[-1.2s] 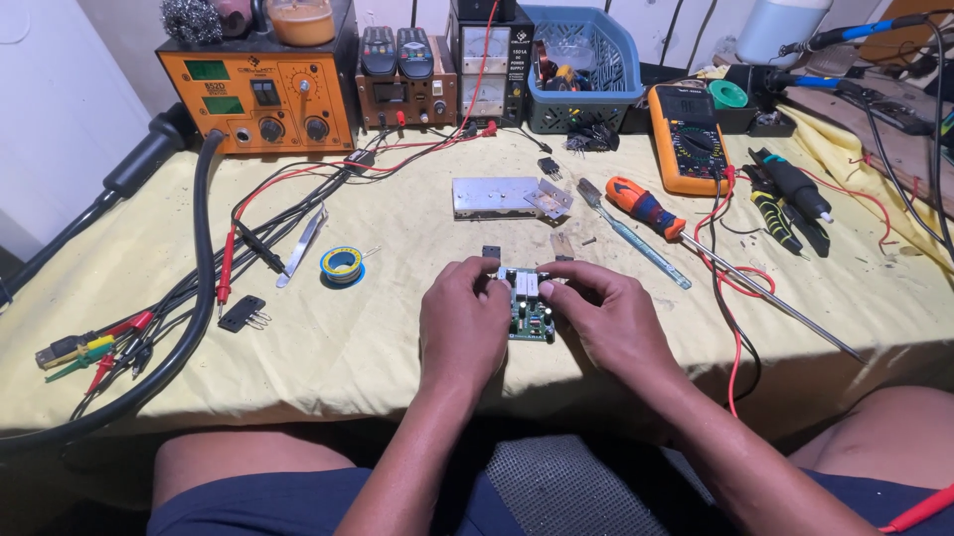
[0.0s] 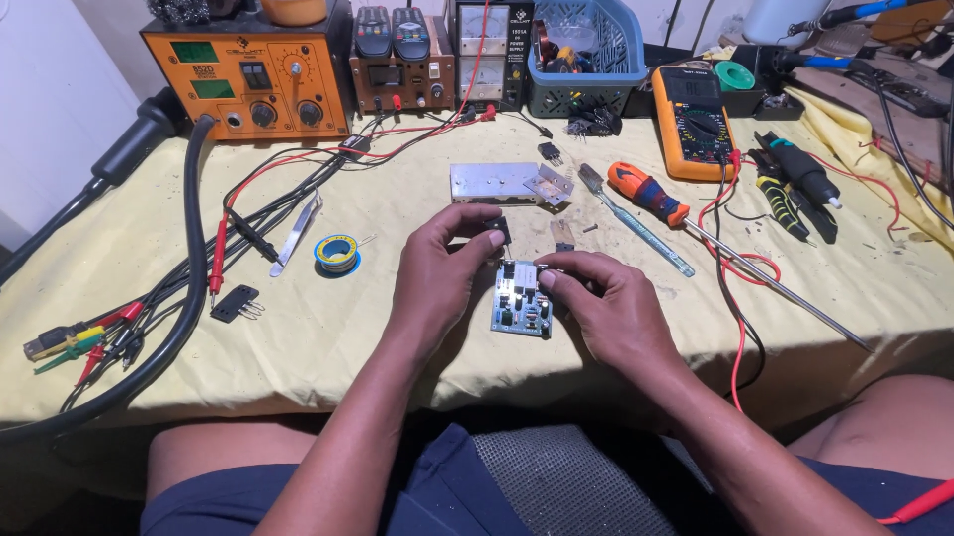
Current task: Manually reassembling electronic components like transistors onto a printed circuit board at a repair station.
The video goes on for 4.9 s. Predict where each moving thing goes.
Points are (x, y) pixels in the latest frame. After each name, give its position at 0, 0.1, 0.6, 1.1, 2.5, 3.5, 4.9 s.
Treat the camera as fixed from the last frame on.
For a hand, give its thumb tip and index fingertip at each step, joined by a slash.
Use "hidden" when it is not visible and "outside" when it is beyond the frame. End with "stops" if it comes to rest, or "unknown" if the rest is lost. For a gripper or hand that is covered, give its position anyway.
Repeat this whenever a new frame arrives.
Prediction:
black power transistor: (499, 231) (500, 232) (508, 234) (509, 240) (516, 256) stops
left hand: (497, 236)/(499, 212) (498, 238)/(500, 212) (503, 241)/(511, 213) (504, 242)/(511, 214) (514, 249)/(524, 238) (518, 251)/(522, 246) (510, 245)/(515, 237)

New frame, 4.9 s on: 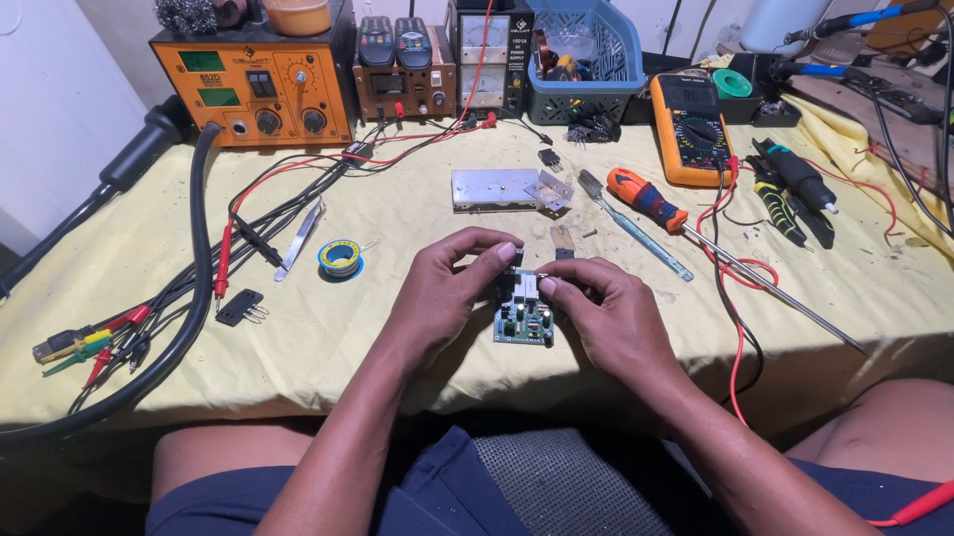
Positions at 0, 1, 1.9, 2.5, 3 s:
small green circuit board: (523, 310) (504, 296) (462, 258) (456, 249) (456, 248)
black power transistor: (514, 256) (485, 236) (442, 214) (436, 204) (435, 203)
left hand: (511, 250)/(516, 241) (482, 226)/(494, 224) (439, 197)/(445, 197) (432, 194)/(432, 183) (460, 246)/(431, 216)
right hand: (547, 277)/(538, 265) (571, 274)/(553, 253) (567, 277)/(553, 260) (567, 276)/(553, 259) (580, 244)/(565, 231)

